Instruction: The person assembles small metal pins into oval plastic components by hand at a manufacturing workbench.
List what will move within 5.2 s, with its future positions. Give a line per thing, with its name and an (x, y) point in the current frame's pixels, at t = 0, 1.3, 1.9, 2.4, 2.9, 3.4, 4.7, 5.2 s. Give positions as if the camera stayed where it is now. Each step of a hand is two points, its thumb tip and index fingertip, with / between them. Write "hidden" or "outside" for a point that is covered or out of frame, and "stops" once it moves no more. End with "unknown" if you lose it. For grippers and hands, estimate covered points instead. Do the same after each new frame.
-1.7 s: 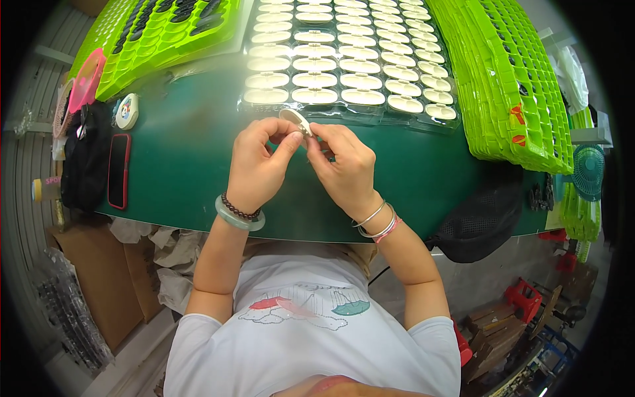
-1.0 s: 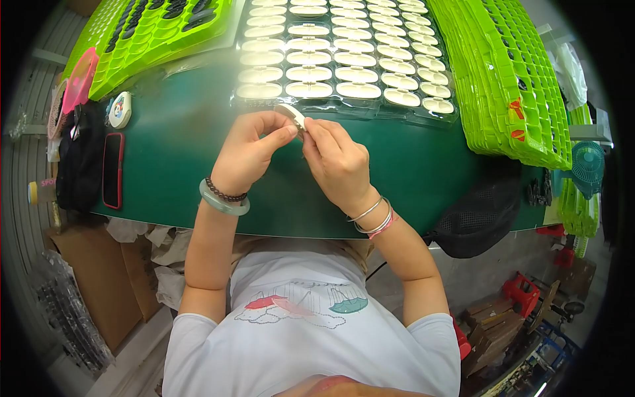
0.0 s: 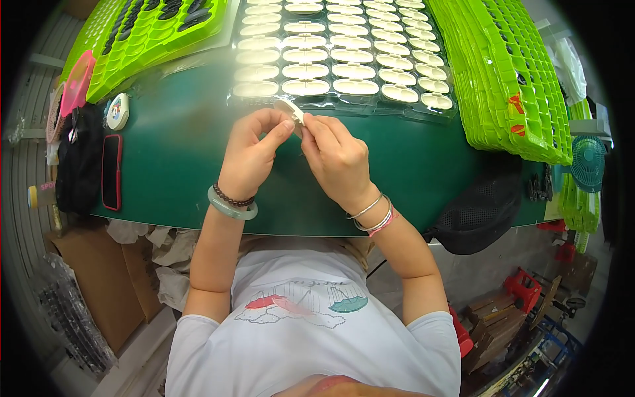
cream oval plastic component: (292, 111) (311, 16) (304, 17) stops
cream oval plastic component: (355, 87) (355, 87) (351, 86) (321, 115) (304, 125) (303, 125) (299, 121) (297, 121)
left hand: (290, 122)/(293, 125) (194, 156)/(202, 156) (212, 159)/(211, 151) (246, 147)/(245, 139) (293, 133)/(294, 125) (290, 139)/(295, 130) (300, 136)/(299, 129) (301, 139)/(298, 133)
right hand: (306, 132)/(306, 118) (324, 14)/(323, 8) (371, 83)/(375, 79) (339, 115)/(340, 106) (310, 131)/(311, 118) (310, 134)/(309, 124) unknown

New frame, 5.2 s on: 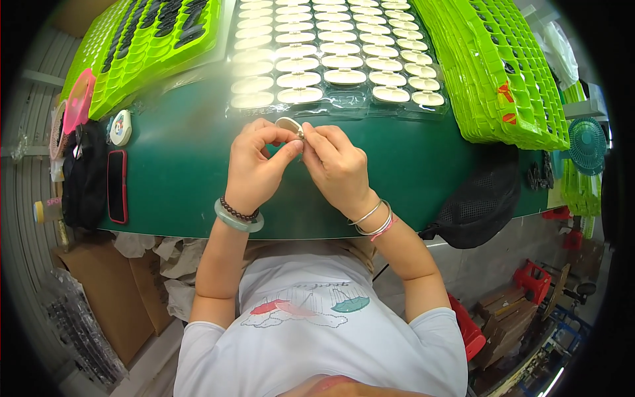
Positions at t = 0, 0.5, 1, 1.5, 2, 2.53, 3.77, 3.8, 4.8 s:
cream oval plastic component: (293, 128) (293, 127) (294, 127) (294, 126) (293, 128) (294, 126) (341, 93) stops
cream oval plastic component: (344, 77) (344, 77) (344, 77) (344, 77) (344, 77) (344, 77) (350, 73) (350, 74) (354, 100)
left hand: (298, 146)/(295, 140) (298, 144)/(295, 141) (301, 142)/(303, 142) (299, 141)/(301, 142) (299, 142)/(299, 143) (299, 141)/(299, 135) (234, 181)/(235, 174) (237, 182)/(237, 176) (255, 174)/(256, 166)
right hand: (305, 144)/(303, 124) (306, 144)/(303, 126) (307, 144)/(305, 126) (306, 145)/(305, 124) (307, 144)/(304, 128) (308, 143)/(307, 126) (355, 70)/(357, 64) (356, 69)/(359, 65) (360, 101)/(364, 98)

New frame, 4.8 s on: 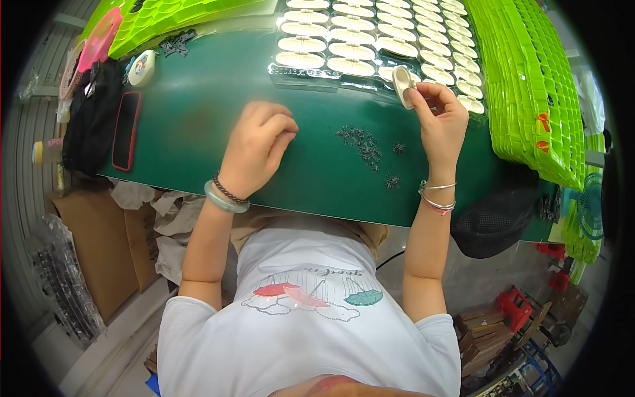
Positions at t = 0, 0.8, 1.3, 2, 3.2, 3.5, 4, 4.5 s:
cream oval plastic component: (404, 86) (399, 89) (374, 97) (347, 107) (335, 108) (334, 108) (334, 107) (385, 79)
left hand: (287, 137)/(291, 129) (265, 117)/(276, 102) (267, 123)/(262, 121) (341, 123)/(345, 116) (330, 114)/(330, 106) (330, 113)/(329, 105) (330, 113)/(331, 103) (300, 117)/(297, 105)
right hand: (410, 89)/(413, 87) (405, 91)/(407, 88) (379, 101)/(381, 94) (345, 121)/(345, 112) unknown

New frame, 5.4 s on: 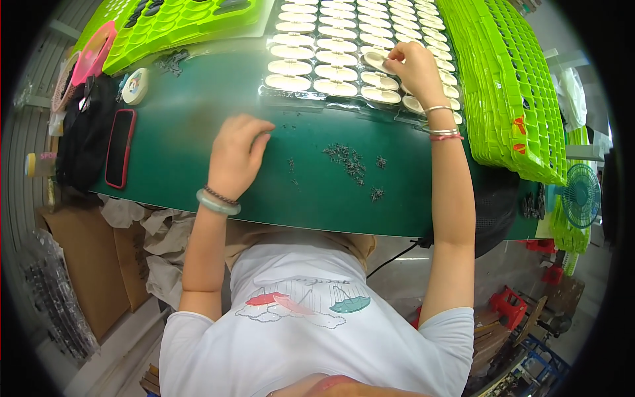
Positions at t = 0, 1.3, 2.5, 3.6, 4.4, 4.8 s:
cream oval plastic component: (378, 60) (343, 113) (327, 113) (325, 114) (379, 66) (379, 66)
left hand: (262, 135)/(268, 127) (292, 126)/(293, 119) (325, 126)/(326, 118) (328, 130)/(326, 120) (235, 134)/(234, 128) (280, 132)/(279, 124)
right hand: (388, 61)/(393, 60) (351, 116)/(351, 110) (335, 130)/(337, 121) (336, 130)/(339, 120) (386, 52)/(386, 49) (389, 43)/(392, 40)

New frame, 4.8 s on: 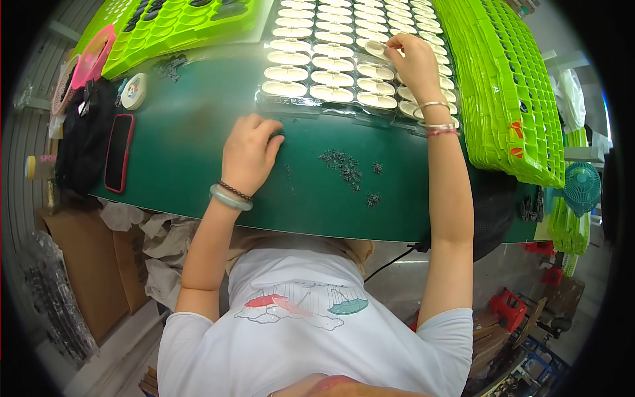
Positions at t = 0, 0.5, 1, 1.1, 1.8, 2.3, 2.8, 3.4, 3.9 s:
cream oval plastic component: (378, 50) (362, 101) (344, 111) (340, 113) (324, 117) (323, 117) (322, 118) (326, 118) (373, 58)
left hand: (277, 137)/(276, 128) (267, 141)/(261, 139) (271, 139)/(268, 137) (272, 139)/(270, 135) (319, 129)/(319, 124) (321, 128)/(319, 126) (319, 127)/(317, 124) (314, 132)/(311, 125) (255, 134)/(254, 134)
right hand: (386, 47)/(389, 44) (372, 102)/(374, 98) (353, 117)/(356, 108) (347, 119)/(350, 112) (332, 133)/(335, 122) (331, 133)/(334, 122) (329, 132)/(333, 121) (336, 128)/(339, 118) (380, 51)/(384, 46)

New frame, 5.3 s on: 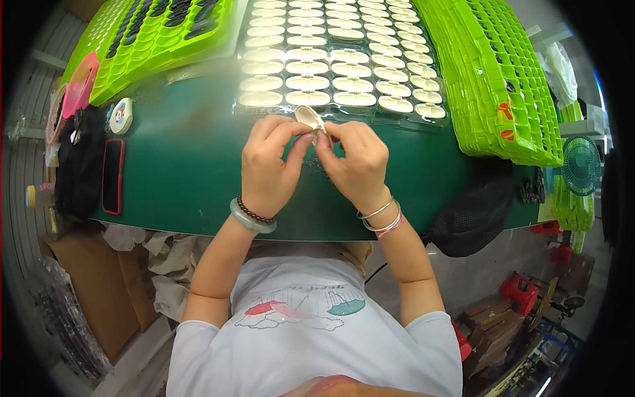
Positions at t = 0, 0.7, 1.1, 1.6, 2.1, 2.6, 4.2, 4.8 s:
cream oval plastic component: (311, 122) (310, 123) (309, 123) (306, 123) (302, 126) (302, 127) (311, 118) (347, 47)
right hand: (322, 135)/(326, 130) (318, 138)/(322, 132) (317, 139)/(321, 133) (316, 139)/(319, 133) (314, 142)/(316, 137) (311, 143)/(315, 138) (329, 123)/(333, 118) (355, 42)/(355, 38)

